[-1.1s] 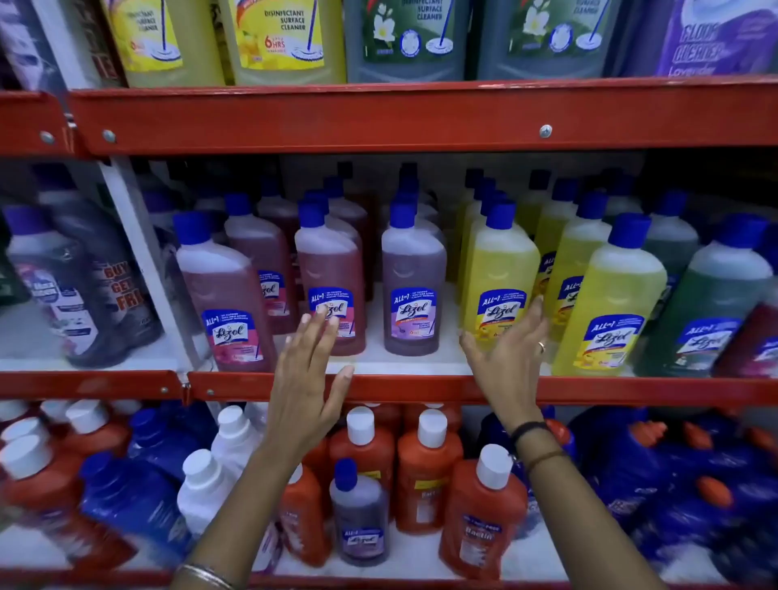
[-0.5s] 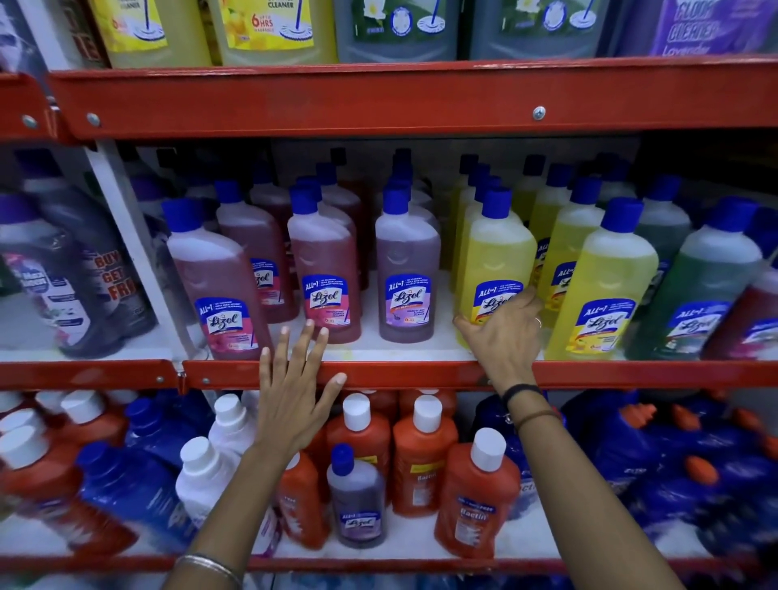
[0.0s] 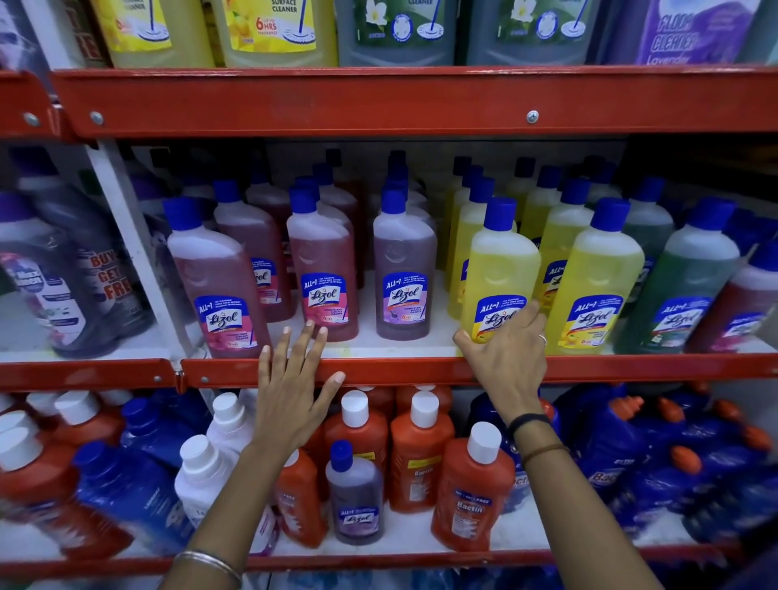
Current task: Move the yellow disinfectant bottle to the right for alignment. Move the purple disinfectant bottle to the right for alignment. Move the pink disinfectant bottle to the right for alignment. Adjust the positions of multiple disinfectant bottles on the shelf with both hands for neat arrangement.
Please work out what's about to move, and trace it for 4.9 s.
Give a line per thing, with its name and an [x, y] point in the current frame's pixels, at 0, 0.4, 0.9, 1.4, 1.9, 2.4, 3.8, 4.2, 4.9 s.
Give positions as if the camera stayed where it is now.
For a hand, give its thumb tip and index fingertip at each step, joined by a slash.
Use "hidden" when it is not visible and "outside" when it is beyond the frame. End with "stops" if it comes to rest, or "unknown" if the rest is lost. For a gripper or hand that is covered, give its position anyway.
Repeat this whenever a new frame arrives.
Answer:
purple Lizol disinfectant bottle: [402, 268] [402, 268] [404, 263] [409, 280] stops
pink Lizol disinfectant bottle: [321, 268] [321, 268] [321, 268] [321, 268] [321, 268] [322, 264] [311, 284] stops
left hand: [340, 370]/[321, 331] [333, 374]/[319, 334] [332, 375]/[319, 334] [332, 375]/[318, 335] [310, 388]/[299, 344] [282, 397]/[274, 355] [261, 330]/[276, 302] [256, 328]/[280, 303] [355, 323]/[367, 297]
right hand: [459, 331]/[532, 301] [412, 336]/[453, 310] [373, 299]/[433, 283] [374, 320]/[447, 299] [349, 339]/[403, 312] [284, 298]/[366, 270] [346, 327]/[354, 311] [348, 327]/[347, 314] [435, 328]/[441, 298]

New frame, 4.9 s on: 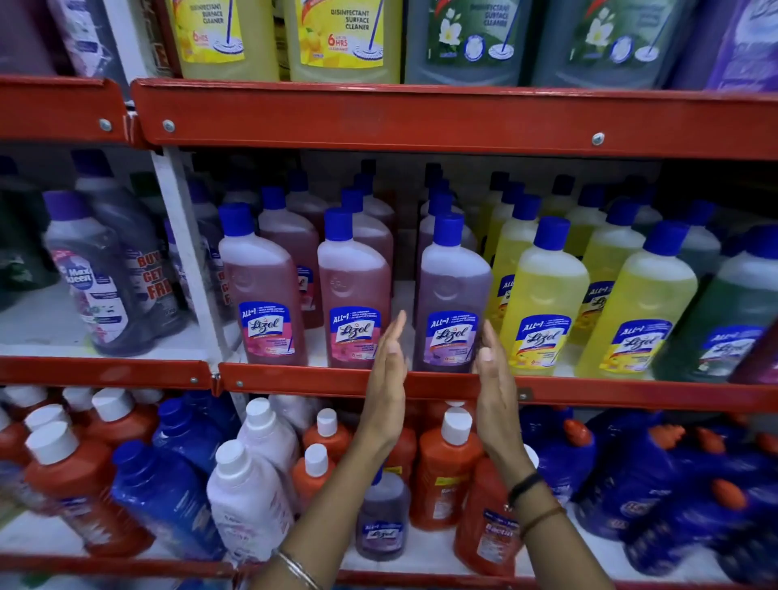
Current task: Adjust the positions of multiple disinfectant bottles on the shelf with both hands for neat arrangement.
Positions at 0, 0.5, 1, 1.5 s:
left hand: [405, 337]/[409, 310] [407, 334]/[423, 308] [512, 336]/[509, 311] [525, 331]/[511, 307]
right hand: [481, 345]/[484, 315] [497, 346]/[477, 322] [600, 342]/[583, 314] [627, 341]/[577, 319]

